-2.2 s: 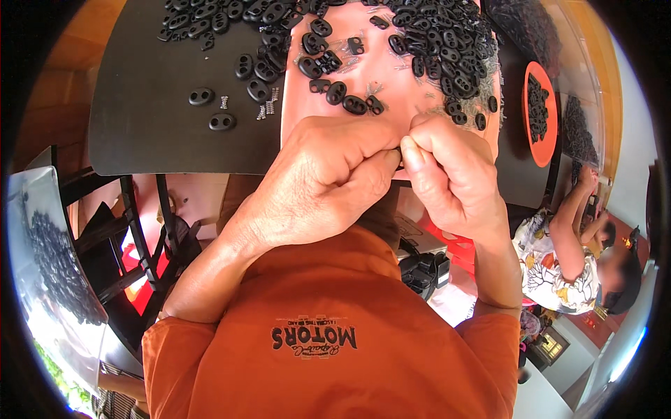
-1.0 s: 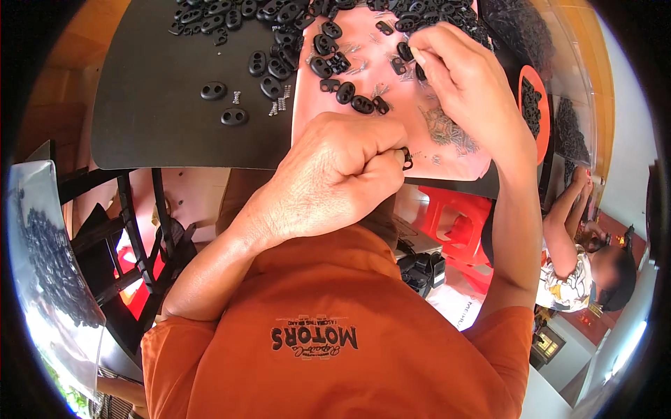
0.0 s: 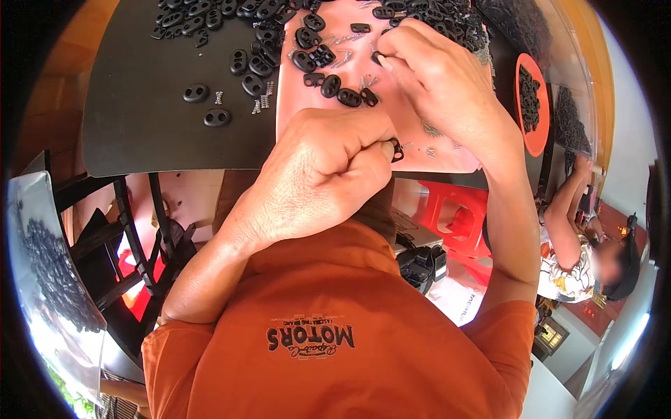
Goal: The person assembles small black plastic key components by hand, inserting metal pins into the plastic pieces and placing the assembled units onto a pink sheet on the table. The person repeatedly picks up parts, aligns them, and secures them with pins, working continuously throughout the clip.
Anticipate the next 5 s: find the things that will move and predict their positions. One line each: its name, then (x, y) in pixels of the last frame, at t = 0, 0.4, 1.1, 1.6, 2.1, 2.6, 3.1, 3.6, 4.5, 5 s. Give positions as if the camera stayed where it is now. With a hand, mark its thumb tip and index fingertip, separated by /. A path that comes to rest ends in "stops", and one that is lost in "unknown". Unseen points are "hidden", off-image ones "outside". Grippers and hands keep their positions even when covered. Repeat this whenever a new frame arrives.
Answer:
black oval cord lock housing: (394, 39) (394, 39) (394, 39) (394, 39) (394, 39) (394, 39) (394, 39) (382, 42) (430, 130) (429, 134)
left hand: (378, 145)/(376, 163) (377, 147)/(380, 159) (375, 146)/(380, 151) (378, 144)/(378, 150) (378, 155)/(380, 157) (380, 149)/(375, 156) (382, 149)/(376, 159) (380, 146)/(376, 153) (390, 136)/(393, 141) (388, 143)/(386, 152)
right hand: (401, 58)/(396, 49) (405, 66)/(402, 57) (397, 81)/(404, 67) (403, 135)/(416, 132) (399, 149)/(410, 153) (414, 44)/(422, 46) (409, 33)/(409, 36) (394, 39)/(412, 40) (433, 121)/(419, 124) (428, 123)/(427, 138)

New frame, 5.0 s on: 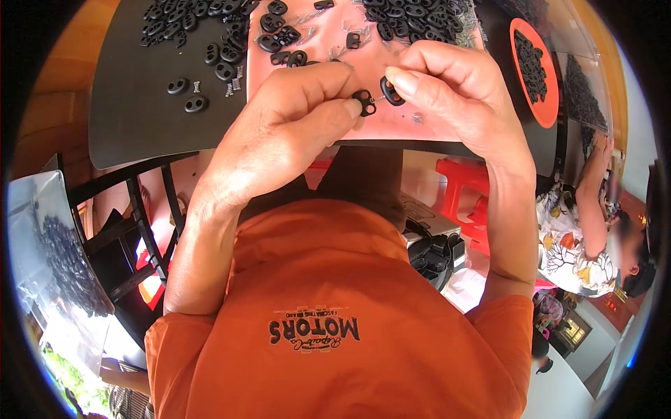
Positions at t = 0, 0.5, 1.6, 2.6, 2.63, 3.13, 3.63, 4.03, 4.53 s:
black two-hole cord lock plunger: (364, 103) (363, 103) (360, 82) (375, 133) (374, 133) (373, 144) (376, 151) (378, 157) hidden
black oval cord lock housing: (392, 90) (392, 92) (370, 79) (382, 149) (381, 149) (376, 154) (380, 160) (383, 164) hidden
left hand: (354, 109)/(357, 120) (355, 110)/(359, 120) (342, 86)/(357, 95) (350, 128)/(360, 155) (350, 129)/(359, 157) (354, 139)/(351, 170) (348, 149)/(332, 185) (370, 160)/(366, 173) (376, 129)/(352, 153)
right hand: (392, 81)/(400, 100) (391, 83)/(398, 101) (352, 102)/(359, 62) (365, 163)/(378, 111) (364, 165)/(378, 113) (363, 173)/(401, 146) (359, 168)/(386, 156) (425, 152)/(418, 153) (527, 104)/(513, 110)

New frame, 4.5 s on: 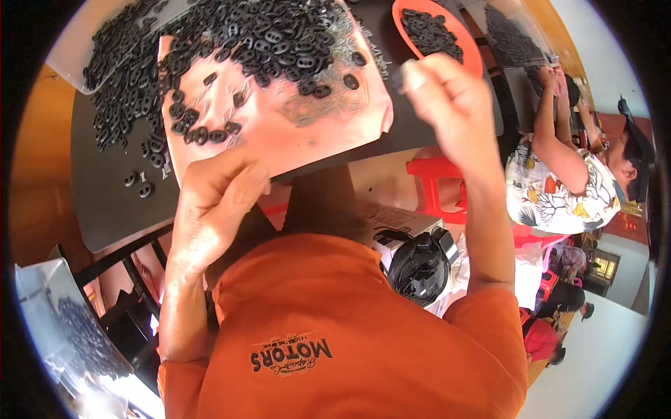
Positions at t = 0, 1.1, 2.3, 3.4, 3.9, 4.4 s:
orange plastic plate: (437, 37) (437, 37) (441, 47) outside outside outside
batch of assembled black cord locks: (431, 34) (431, 34) (434, 46) outside outside hidden
left hand: (262, 166)/(259, 191) (264, 154)/(249, 178) (251, 150)/(242, 178) (255, 159)/(236, 179) stops
right hand: (404, 77)/(400, 89) (303, 80)/(304, 78) (479, 75)/(475, 77) outside outside unknown

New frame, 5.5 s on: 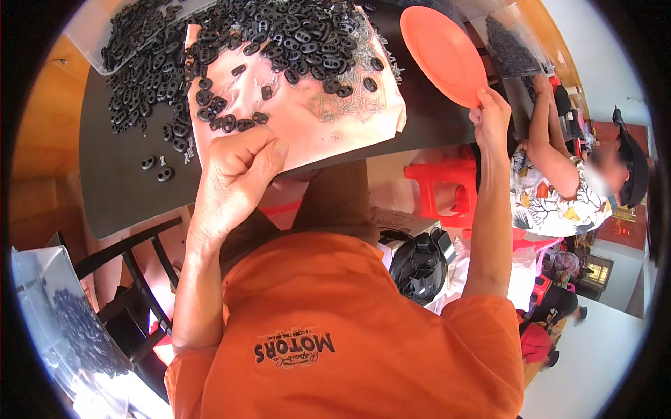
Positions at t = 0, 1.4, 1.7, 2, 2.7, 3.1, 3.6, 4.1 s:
orange plastic plate: (443, 57) (415, 51) stops
black two-hole cord lock plunger: (239, 70) (239, 70) (237, 68) (250, 88) (285, 142) (277, 139) (280, 144) (280, 148)
left hand: (281, 143)/(270, 168) (297, 147)/(271, 168) (296, 144)/(276, 166) (288, 136)/(283, 143) (279, 157)/(274, 157) (266, 142)/(270, 158) (269, 148)/(273, 157) (271, 152)/(273, 159)
right hand: (479, 88)/(473, 84) (262, 59)/(260, 54) (262, 65)/(264, 57) (280, 79)/(289, 78) (300, 153)/(306, 141) (371, 300)/(386, 283) (261, 92)/(249, 81) (277, 61)/(281, 57)

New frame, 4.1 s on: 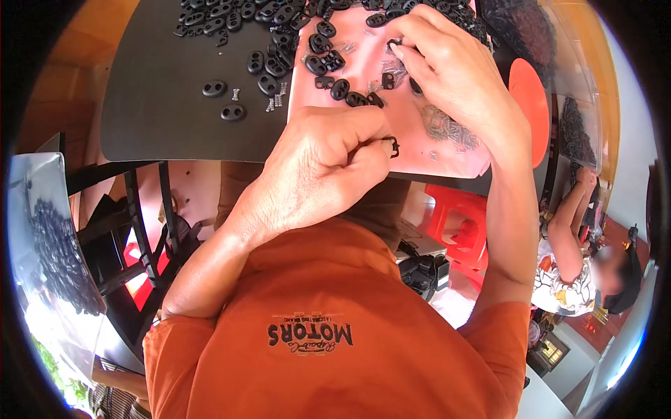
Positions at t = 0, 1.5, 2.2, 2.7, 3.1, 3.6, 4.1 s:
black two-hole cord lock plunger: (391, 147) (389, 146) (385, 120) (385, 117) (385, 118) (386, 122) (389, 128)
small metal spring: hidden hidden hidden (392, 104) (400, 106) (397, 115) (397, 122)
left hand: (379, 145)/(374, 152) (375, 144)/(370, 151) (372, 124)/(374, 135) (380, 116)/(377, 131) (381, 118)/(382, 132) (379, 119)/(378, 133) (381, 127)/(385, 134)
right hand: (415, 50)/(418, 47) (366, 35)/(378, 34) (419, 87)/(416, 78) (403, 96)/(385, 91) (414, 99)/(394, 93) (407, 108)/(401, 115) (403, 110)/(402, 117)

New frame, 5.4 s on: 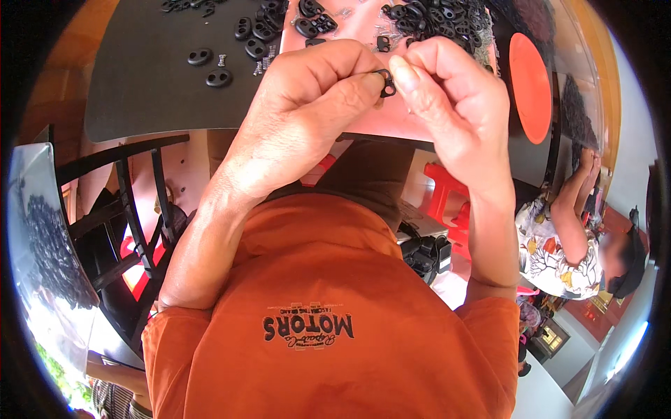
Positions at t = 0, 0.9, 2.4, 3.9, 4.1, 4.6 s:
black oval cord lock housing: hidden outside hidden outside (392, 12) (427, 77)
left hand: (373, 83)/(378, 95) (381, 91)/(383, 103) (385, 94)/(373, 110) (379, 87)/(374, 103) (377, 80)/(380, 93) (374, 83)/(378, 98)
right hand: (392, 75)/(409, 84) (394, 85)/(407, 87) outside outside (396, 10)/(401, 26) (424, 59)/(427, 92)

